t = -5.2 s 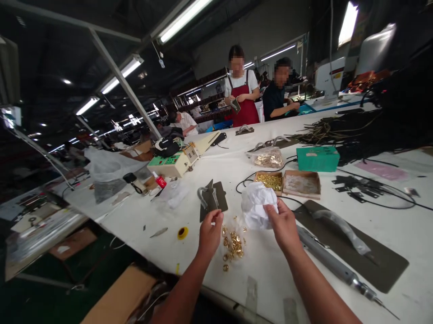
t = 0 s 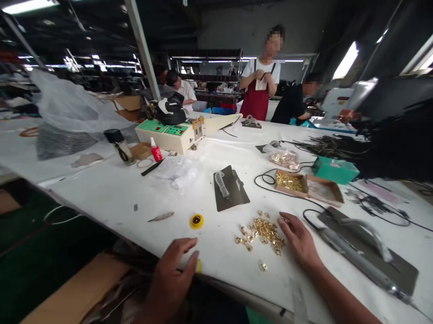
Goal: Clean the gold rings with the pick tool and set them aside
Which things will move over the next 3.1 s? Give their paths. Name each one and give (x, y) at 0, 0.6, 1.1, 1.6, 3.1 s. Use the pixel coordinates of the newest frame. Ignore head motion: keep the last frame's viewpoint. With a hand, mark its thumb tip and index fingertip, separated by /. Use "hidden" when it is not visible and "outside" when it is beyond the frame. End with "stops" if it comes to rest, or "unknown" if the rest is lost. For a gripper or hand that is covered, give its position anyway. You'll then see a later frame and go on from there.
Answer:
pile of gold rings: (264, 232) (251, 233) (246, 228) (240, 223) (239, 223)
olive panel with wrapped handle: (225, 188) (225, 188) (225, 188) (225, 188) (227, 179)
left hand: (193, 254)/(194, 242) (255, 254)/(248, 223) (245, 229)/(243, 213) (240, 227)/(238, 212) (235, 221)/(233, 211)
right hand: (280, 222)/(279, 216) (258, 234)/(251, 220) (249, 236)/(243, 218) (243, 226)/(240, 213) (237, 179)/(237, 179)

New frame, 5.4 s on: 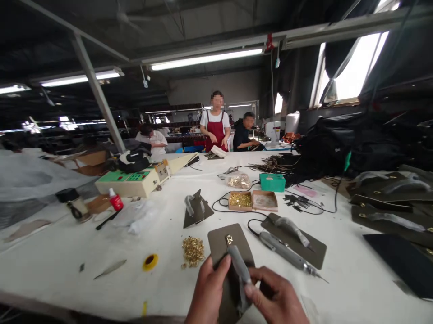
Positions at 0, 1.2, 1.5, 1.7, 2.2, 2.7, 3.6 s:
olive panel with wrapped handle: (233, 268) (234, 254) (233, 247) (232, 238) (234, 233) (221, 231) (218, 225)
left hand: (230, 253)/(233, 249) (228, 233)/(230, 227) (226, 224)/(227, 218) (225, 214)/(224, 211) (232, 230)/(231, 230) (226, 224)/(225, 224) (219, 222)/(220, 226)

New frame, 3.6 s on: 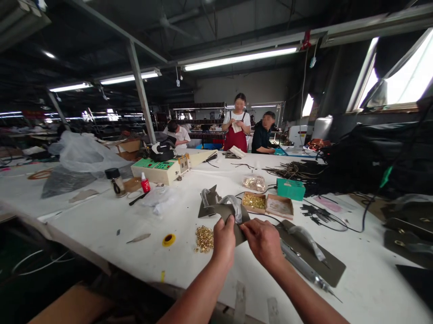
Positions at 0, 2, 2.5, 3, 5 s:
olive panel with wrapped handle: (208, 201) (208, 201) (212, 203) (241, 238) (207, 264)
right hand: (243, 227)/(245, 234) (219, 204)/(223, 202) (216, 198)/(218, 197) (246, 226)/(247, 228) (218, 243)/(220, 247)

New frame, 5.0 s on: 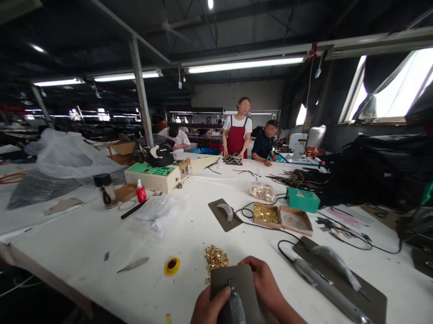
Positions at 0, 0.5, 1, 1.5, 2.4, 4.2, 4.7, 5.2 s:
olive panel with wrapped handle: (235, 306) (254, 312) outside outside (263, 287) (247, 227) stops
small gold ring: hidden (266, 247) (265, 256) (256, 274) (281, 245) hidden hidden (220, 286)
left hand: (230, 286)/(233, 285) (248, 271)/(246, 270) (249, 272)/(246, 273) (251, 276)/(250, 277) (251, 250)/(247, 248) unknown
right hand: (240, 269)/(242, 275) (271, 244)/(267, 248) (267, 256)/(264, 258) (260, 275)/(257, 278) (282, 247)/(281, 247) unknown

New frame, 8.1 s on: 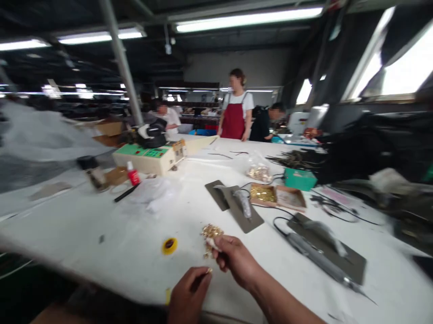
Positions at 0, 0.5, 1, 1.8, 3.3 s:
small gold ring: (210, 270) hidden hidden (255, 263) (252, 262)
metal pick tool: (212, 243) (392, 276) (330, 262) (271, 249) (277, 243)
right hand: (217, 237)/(214, 252) (417, 286)/(388, 283) (353, 265)/(338, 266) (269, 247)/(268, 250) (280, 237)/(277, 251)

